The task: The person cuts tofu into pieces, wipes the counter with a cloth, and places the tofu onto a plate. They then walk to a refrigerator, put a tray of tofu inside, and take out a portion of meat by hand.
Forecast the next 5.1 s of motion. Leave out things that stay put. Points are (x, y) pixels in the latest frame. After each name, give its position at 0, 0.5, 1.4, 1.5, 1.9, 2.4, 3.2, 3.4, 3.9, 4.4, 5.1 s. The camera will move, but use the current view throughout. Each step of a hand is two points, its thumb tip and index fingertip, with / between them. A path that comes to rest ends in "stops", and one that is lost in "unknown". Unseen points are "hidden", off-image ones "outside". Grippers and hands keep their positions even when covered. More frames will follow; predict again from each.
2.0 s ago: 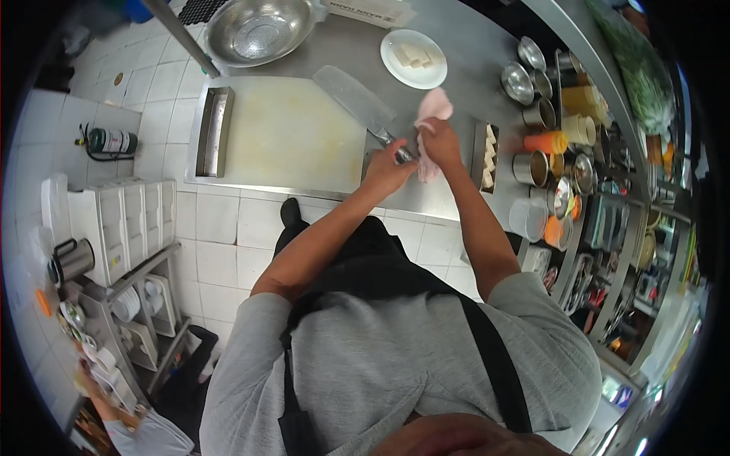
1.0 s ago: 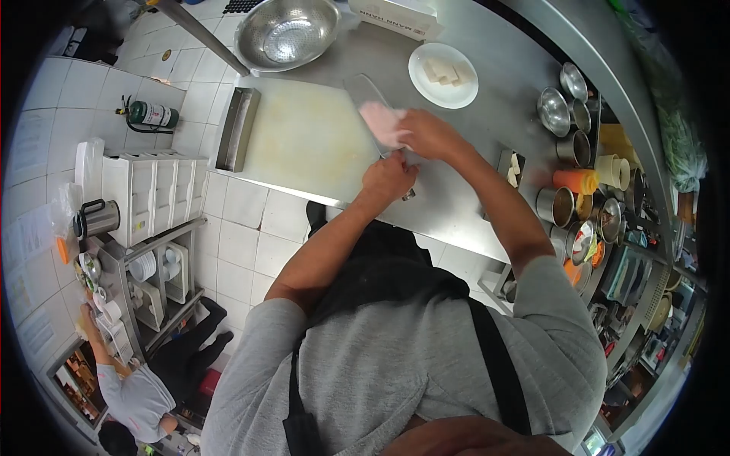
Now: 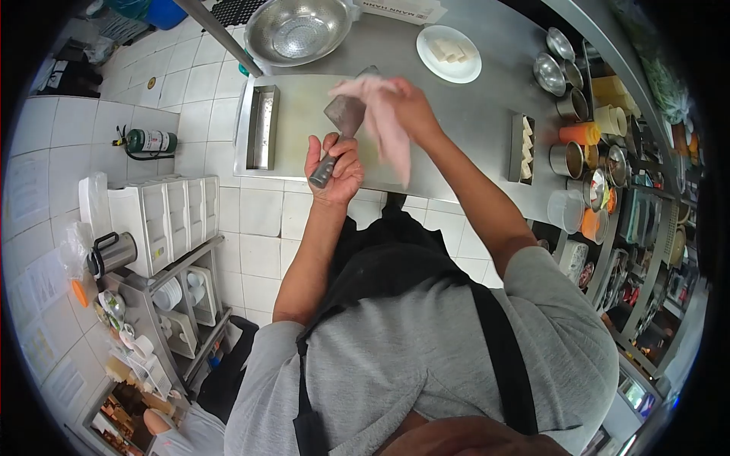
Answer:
steel cleaver: (343, 117) (333, 120) (324, 123) (326, 123) (325, 112) (325, 113) (328, 115) (328, 115) (328, 115) (328, 115) hidden
pink cloth: (384, 117) (359, 117) (364, 154) (394, 174) (420, 97) (477, 172) (452, 186) (457, 181) (488, 145) (449, 137) (459, 162)
narrow metal tray of tofu pieces: (522, 148) (522, 148) (522, 148) (522, 148) (522, 148) (522, 148) (522, 148) (524, 146) (522, 148) (539, 224) (507, 320)
left hand: (312, 137)/(326, 147) (308, 135)/(317, 146) (342, 172)/(321, 175) (340, 174)/(320, 175) (343, 163)/(326, 161) (327, 162)/(319, 144) (421, 188)/(427, 165) (455, 193)/(459, 165) (493, 170)/(501, 152) (451, 161)/(459, 154) (462, 186)/(475, 165)
right hand: (373, 96)/(371, 93) (350, 95)/(352, 87) (396, 159)/(388, 155) (422, 161)/(413, 161) (397, 76)/(395, 69) (476, 155)/(472, 145) (482, 171)/(502, 155) (521, 170)/(543, 170) (531, 184)/(546, 175) (533, 251)/(542, 238) (499, 333)/(504, 336)

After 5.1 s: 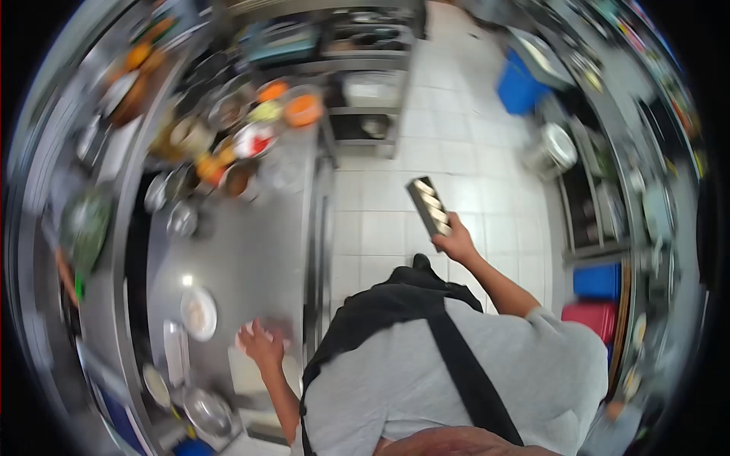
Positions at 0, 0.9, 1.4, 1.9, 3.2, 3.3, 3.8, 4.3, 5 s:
narrow metal tray of tofu pieces: (430, 210) (524, 102) (556, 99) (529, 40) outside outside outside outside outside
left hand: (279, 330)/(262, 318) (386, 220)/(378, 222) (463, 62)/(463, 62) (443, 56)/(440, 57) outside/(438, 2) outside/(435, 0) outside outside outside
right hand: (437, 236)/(446, 217) (535, 113)/(541, 107) (552, 94)/(560, 98) (532, 37)/(536, 39) outside outside outside outside outside

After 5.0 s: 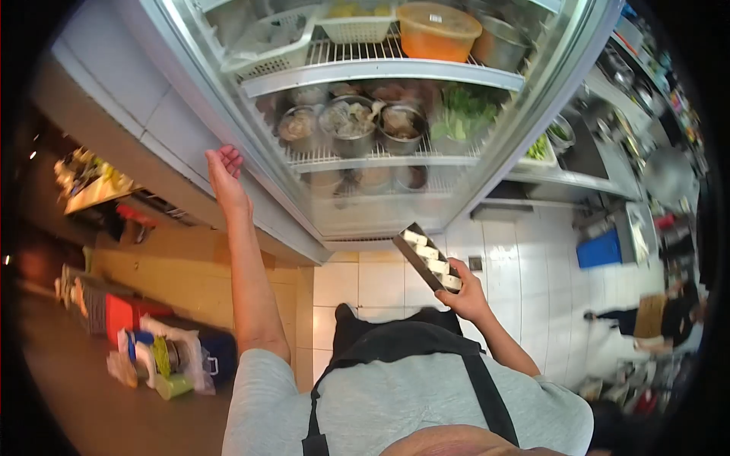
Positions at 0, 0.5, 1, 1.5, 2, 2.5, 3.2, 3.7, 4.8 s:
narrow metal tray of tofu pieces: (428, 260) (398, 318) (392, 395) (331, 363) (251, 283) (327, 267) (298, 39) outside outside
glass refrigerator door: (376, 114) (374, 117) (378, 119) (376, 143) (578, 180) (576, 143) stops
left hand: (212, 152)/(231, 145) (213, 135)/(233, 133) (223, 121)/(238, 123) (223, 145)/(230, 157) (294, 369)/(263, 337) (272, 349)/(250, 303) outside outside outside
right hand: (439, 294)/(448, 263) (390, 363)/(414, 336) (376, 432)/(402, 412) (327, 401)/(344, 377) (248, 319)/(254, 299) (307, 303)/(328, 283) (283, 147)/(343, 46) outside outside

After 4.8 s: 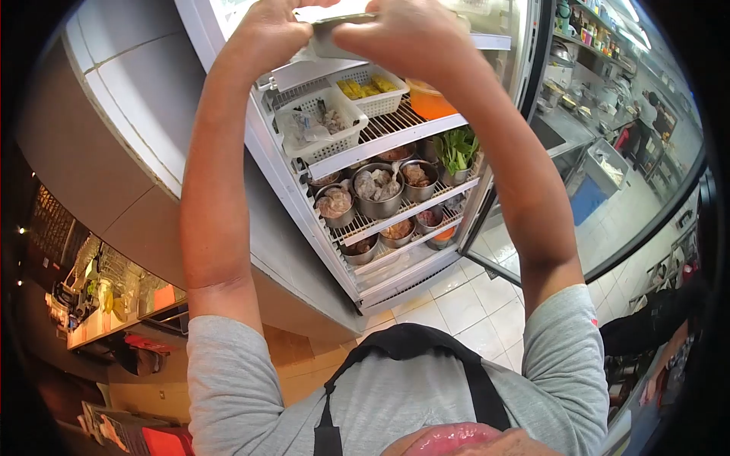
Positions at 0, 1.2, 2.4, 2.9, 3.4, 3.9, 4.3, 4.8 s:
left hand: (337, 27)/(344, 3) (320, 48)/(331, 28) (398, 284)/(391, 278) (410, 306)/(404, 303) (401, 322)/(395, 320) (394, 321)/(388, 320) (394, 330)/(390, 327) (394, 336)/(390, 334)
right hand: (340, 30)/(363, 41) (497, 273)/(499, 260) (385, 151)/(387, 147) (389, 159)/(391, 155) (382, 160)/(384, 157) (385, 159)/(387, 156) (382, 158)/(384, 154) (387, 153)/(389, 150)

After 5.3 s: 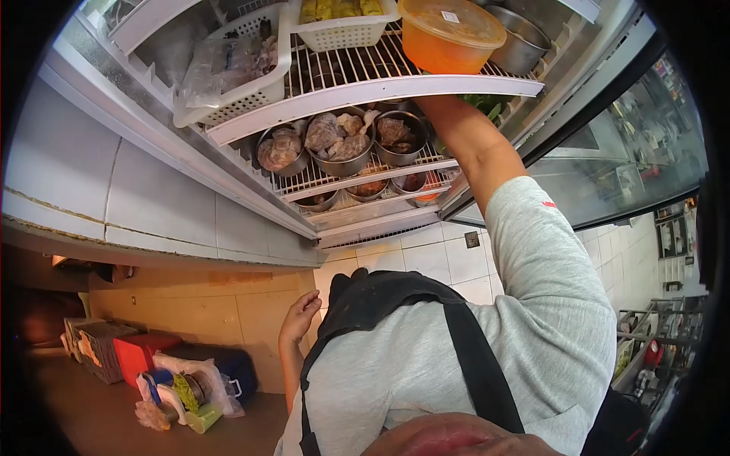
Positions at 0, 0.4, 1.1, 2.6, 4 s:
glass refrigerator door: (605, 160) (605, 160) (605, 160) (626, 164) (662, 311)
portion of minced meat: hidden hidden (398, 87) (635, 351) (646, 303)
left hand: (319, 302)/(318, 295) (308, 292)/(309, 286) (319, 258)/(320, 254) (623, 260)/(627, 252) (488, 371)/(471, 370)
right hand: (378, 82)/(385, 80) (383, 65)/(384, 64) (431, 79)/(410, 69) (641, 354)/(644, 348) (652, 288)/(652, 290)

